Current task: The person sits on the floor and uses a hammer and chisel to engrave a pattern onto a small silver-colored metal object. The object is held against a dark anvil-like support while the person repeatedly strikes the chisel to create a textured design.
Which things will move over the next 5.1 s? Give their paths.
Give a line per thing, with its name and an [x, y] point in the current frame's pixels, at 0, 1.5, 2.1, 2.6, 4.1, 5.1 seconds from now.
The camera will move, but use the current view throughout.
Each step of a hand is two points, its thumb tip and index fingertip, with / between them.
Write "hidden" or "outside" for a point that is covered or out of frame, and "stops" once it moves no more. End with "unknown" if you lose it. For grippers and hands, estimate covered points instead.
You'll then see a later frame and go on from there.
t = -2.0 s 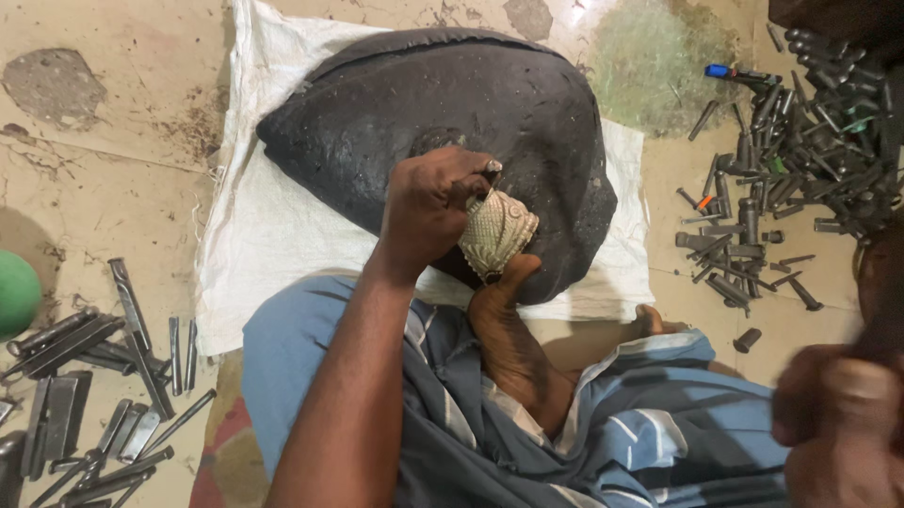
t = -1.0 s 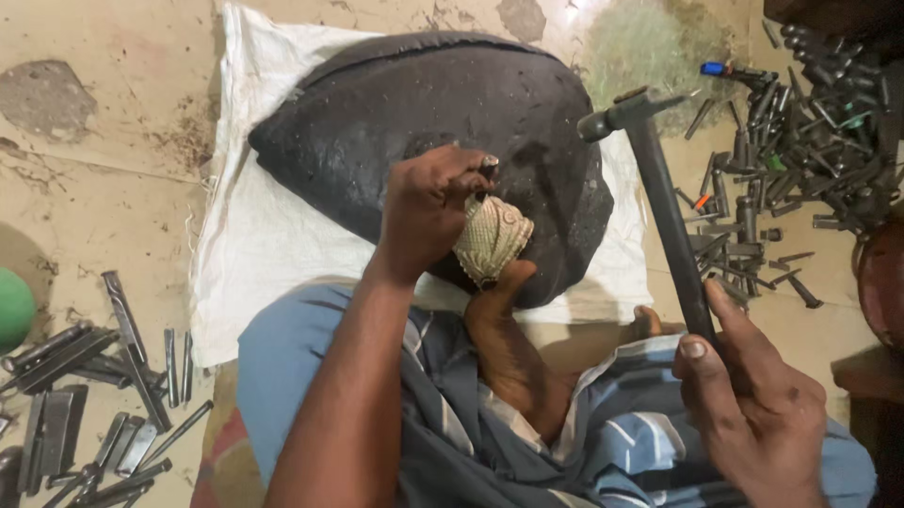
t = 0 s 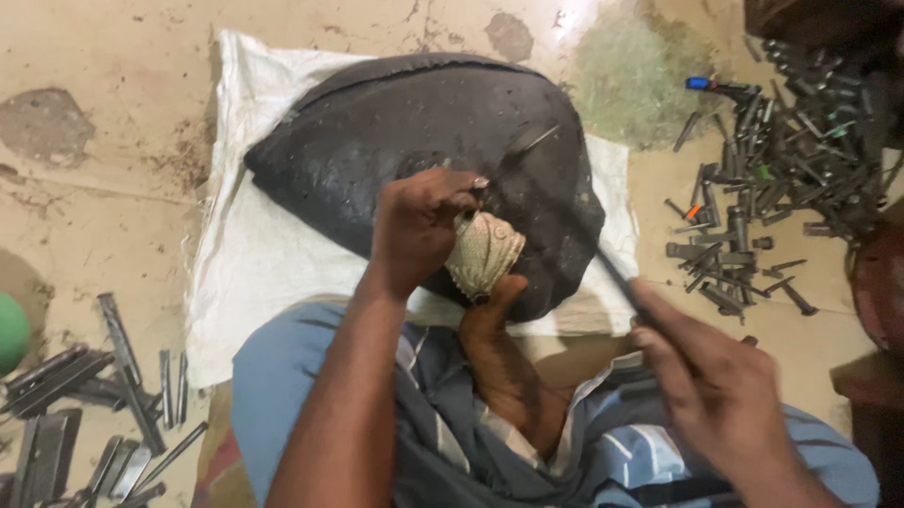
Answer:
black-handled hammer: [576, 233] [653, 206] [680, 209] [689, 183] [688, 255] [678, 228]
small steel chisel: [476, 190] [445, 169] [470, 196] [477, 201] [437, 183] [480, 191]
left hand: [473, 188]/[482, 181] [436, 159]/[447, 175] [465, 192]/[470, 188] [463, 207]/[476, 186] [450, 189]/[450, 172] [478, 190]/[482, 178]
right hand: [649, 344]/[649, 295] [680, 332]/[683, 276] [720, 352]/[728, 298] [701, 334]/[723, 266] [720, 384]/[730, 335] [733, 366]/[740, 316]

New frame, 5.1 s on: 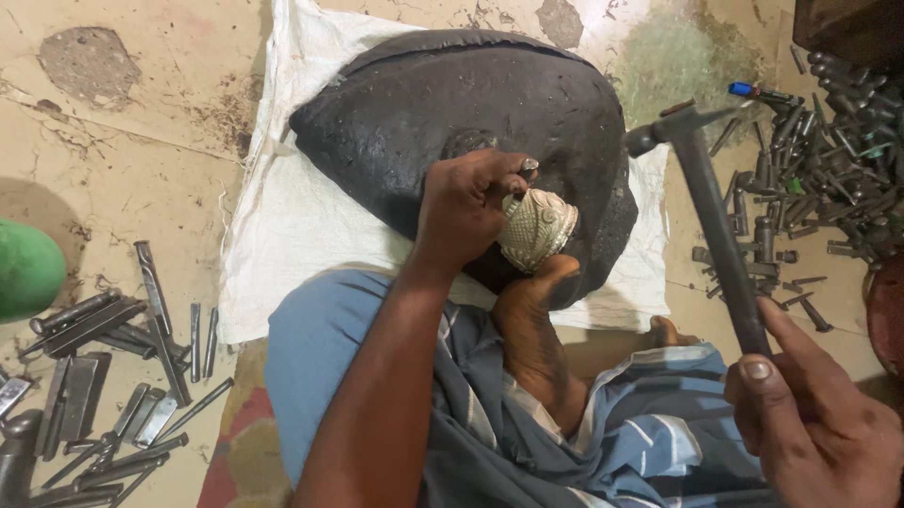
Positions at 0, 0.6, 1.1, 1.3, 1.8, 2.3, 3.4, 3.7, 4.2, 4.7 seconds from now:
black-handled hammer: [718, 230] [621, 225] [680, 209] [729, 208] [726, 204] [859, 179] [716, 237] [775, 241] [703, 234] [660, 226]
small steel chisel: [524, 174] [522, 178] [516, 171] [517, 176] [525, 186] [524, 178] [478, 135] [462, 146] [513, 181] [517, 183]
left hand: [521, 172]/[528, 160] [524, 182]/[529, 161] [514, 177]/[521, 159] [519, 177]/[520, 164] [529, 202]/[527, 174] [515, 182]/[525, 164] [484, 139]/[491, 136] [472, 151]/[476, 140] [517, 190]/[518, 169] [517, 186]/[515, 171]
right hand: [760, 370]/[772, 322] [702, 357]/[697, 308] [727, 352]/[742, 293] [764, 364]/[786, 311] [728, 357]/[736, 298] [811, 370]/[825, 316] [740, 370]/[759, 325] [781, 383]/[798, 330] [735, 369]/[754, 309] [713, 361]/[729, 293]

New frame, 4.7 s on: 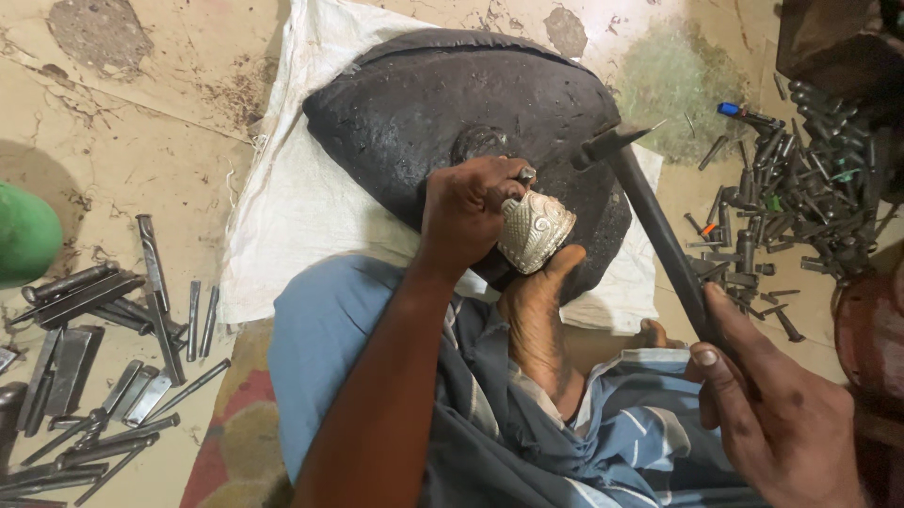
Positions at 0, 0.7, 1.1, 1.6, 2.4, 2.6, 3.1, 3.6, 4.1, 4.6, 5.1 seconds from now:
black-handled hammer: [657, 229] [768, 194] [772, 196] [754, 194] [656, 203] [815, 174] [733, 207] [662, 219] [598, 230] [772, 189] [724, 205]
small steel chisel: [524, 179] [527, 182] [505, 157] [525, 175] [524, 178] [527, 177] [516, 181] [520, 185] [516, 191] [520, 179] [502, 160]
left hand: [524, 182]/[523, 167] [514, 185]/[519, 178] [497, 162]/[508, 147] [523, 174]/[528, 157] [508, 186]/[527, 163] [516, 179]/[528, 163] [514, 178]/[520, 165] [515, 191]/[521, 172] [510, 186]/[514, 172] [516, 183]/[521, 165] [502, 163]/[507, 147]
right hand: [702, 357]/[719, 294] [773, 332]/[763, 287] [757, 344]/[781, 284] [776, 346]/[799, 286] [703, 310]/[711, 245] [749, 322]/[795, 243] [769, 355]/[784, 294] [777, 354]/[788, 305] [681, 344]/[685, 295] [780, 349]/[793, 289] [739, 324]/[760, 267]

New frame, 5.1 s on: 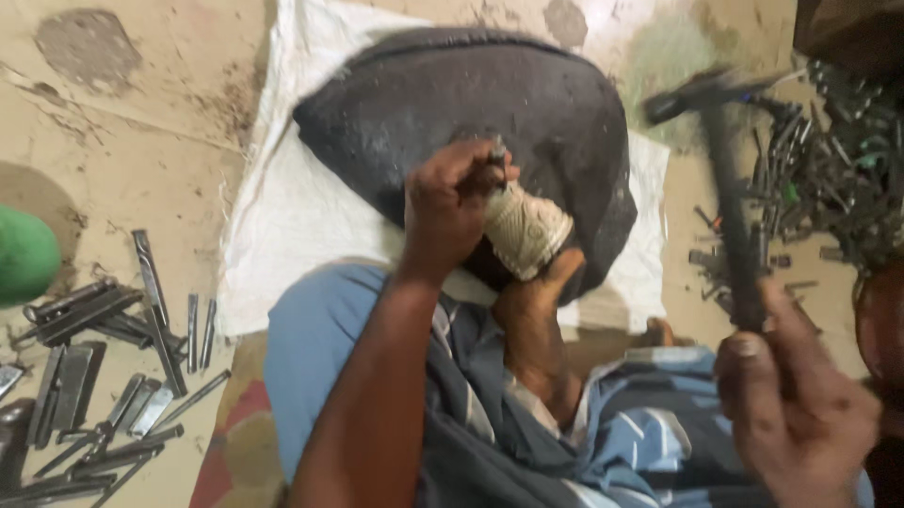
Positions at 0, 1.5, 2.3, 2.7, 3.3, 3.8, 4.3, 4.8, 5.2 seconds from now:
black-handled hammer: [730, 205] [718, 209] [713, 205] [825, 165] [683, 199] [886, 143] [758, 188] [662, 223] [898, 164]
small steel chisel: [497, 162] [505, 171] [522, 176] [520, 176] [521, 178] [523, 178] [523, 181] [510, 174] [521, 185]
left hand: [497, 166]/[502, 150] [506, 177]/[517, 169] [522, 170]/[527, 159] [521, 173]/[521, 161] [523, 177]/[519, 166] [518, 173]/[519, 166] [519, 178]/[507, 180] [502, 191]/[506, 160] [513, 184]/[517, 166]
right hand: [747, 329]/[770, 269] [749, 347]/[766, 295] [753, 346]/[767, 293] [828, 343]/[832, 282] [716, 335]/[727, 266] [872, 337]/[839, 341] [811, 376]/[827, 344] [700, 343]/[724, 281] [816, 379]/[821, 333]

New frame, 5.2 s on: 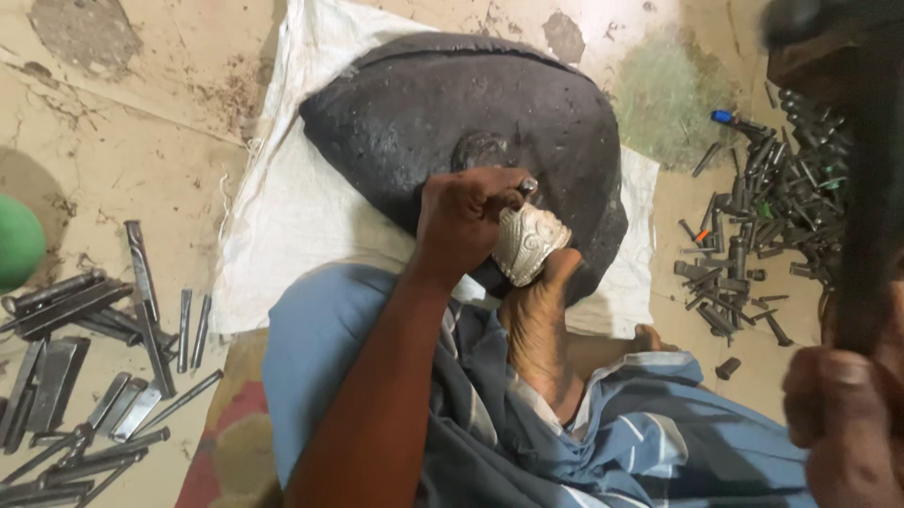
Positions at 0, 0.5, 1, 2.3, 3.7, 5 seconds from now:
black-handled hammer: [872, 183] [702, 209] [780, 212] [601, 231] [613, 224] [590, 302]
small steel chisel: [524, 190] [525, 189] [509, 172] [510, 194] [520, 189] [441, 150]
engraved silver ornament: [528, 243] [528, 243] [528, 243] [528, 243] [528, 243] [492, 225]
left hand: [516, 189]/[522, 172] [507, 192]/[521, 173] [507, 172]/[510, 155] [506, 189]/[517, 169] [516, 181]/[524, 167] [459, 142]/[449, 137]
right hand: [798, 383]/[802, 340] [733, 332]/[757, 263] [772, 359]/[792, 304] [700, 336]/[701, 278] [696, 343]/[702, 282] [491, 257]/[525, 231]

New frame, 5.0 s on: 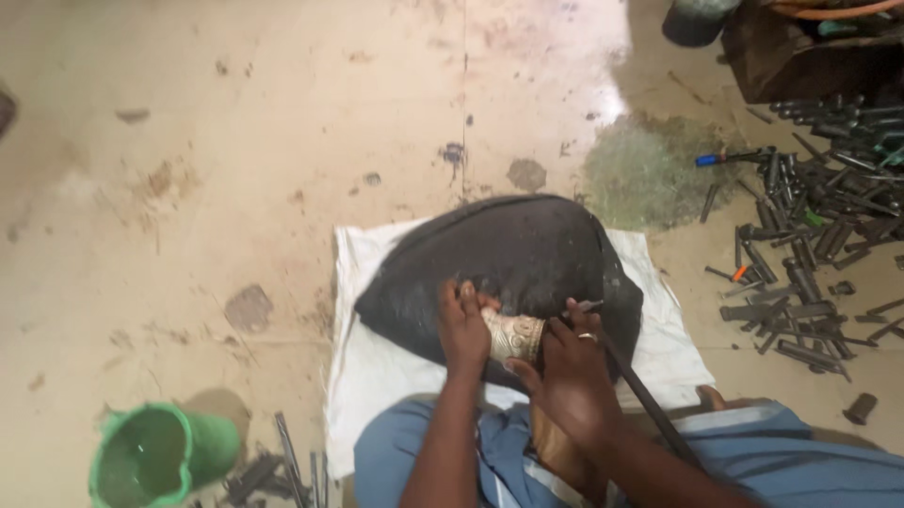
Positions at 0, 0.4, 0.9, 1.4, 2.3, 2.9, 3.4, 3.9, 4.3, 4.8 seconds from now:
black-handled hammer: [629, 378] [595, 331] [591, 322] [644, 405] [671, 382] [670, 384] [645, 385] [611, 371] [620, 370] [658, 372]
small steel chisel: [459, 294] [469, 373] [484, 386] [511, 370] [551, 312] [553, 309] [559, 314] [556, 315] stops
engraved silver ornament: [513, 337] [513, 353] [517, 344] [538, 328] [547, 329] stops
left hand: [468, 284]/[464, 281] [470, 360]/[477, 359] [495, 370]/[500, 369] [516, 376]/[518, 366] [548, 317]/[554, 298] [548, 316]/[553, 303] [552, 319]/[558, 306] [553, 318]/[559, 305] [549, 318]/[555, 304] [545, 319]/[550, 305]
right hand: [522, 364]/[546, 332] [485, 311]/[485, 300] [500, 346]/[481, 306] [545, 335]/[527, 279] [689, 464]/[681, 451] [692, 489]/[693, 433] [661, 473]/[667, 418] [645, 462]/[645, 412] [650, 461]/[655, 412] [667, 464]/[679, 413]

